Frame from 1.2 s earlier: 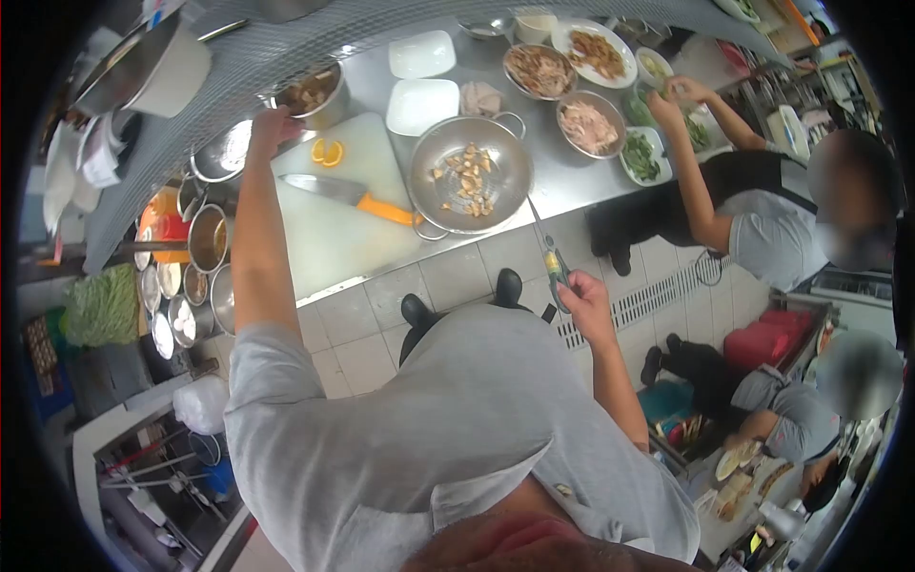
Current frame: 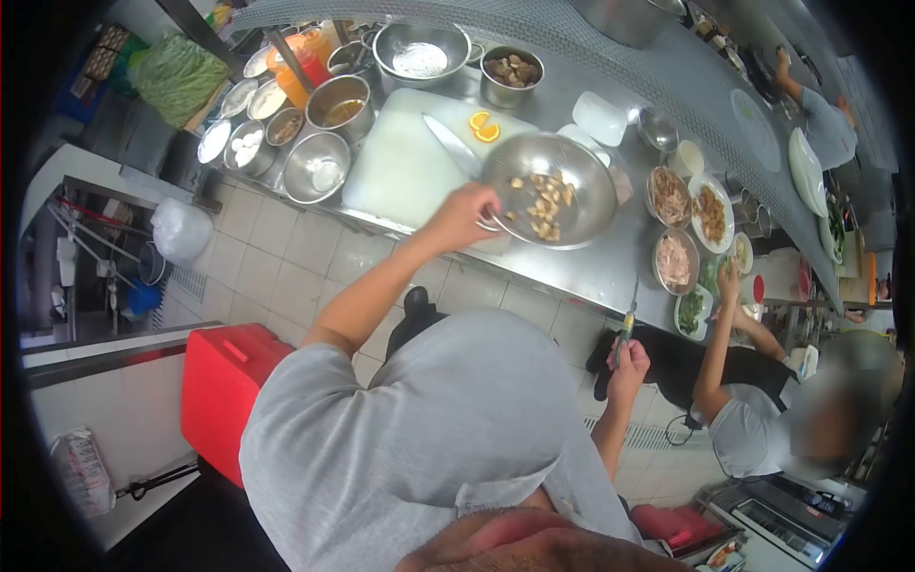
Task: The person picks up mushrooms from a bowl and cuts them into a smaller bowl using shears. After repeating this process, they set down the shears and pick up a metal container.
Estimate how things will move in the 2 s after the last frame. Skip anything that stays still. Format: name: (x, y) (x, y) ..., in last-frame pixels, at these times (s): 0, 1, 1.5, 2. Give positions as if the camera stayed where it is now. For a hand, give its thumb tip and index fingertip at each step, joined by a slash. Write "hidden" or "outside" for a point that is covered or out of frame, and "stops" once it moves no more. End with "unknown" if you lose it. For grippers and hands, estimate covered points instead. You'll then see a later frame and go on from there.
two-handled steel bowl: (548, 190) (321, 67) (399, 51) (424, 45)
kitchen shears: (628, 320) (598, 301) stops
left hand: (502, 233)/(494, 211) (298, 109)/(320, 105) (384, 85)/(371, 84) (424, 76)/(404, 45)
right hand: (621, 340)/(619, 349) (595, 321)/(594, 331) (597, 330)/(596, 342) (589, 333)/(590, 348)

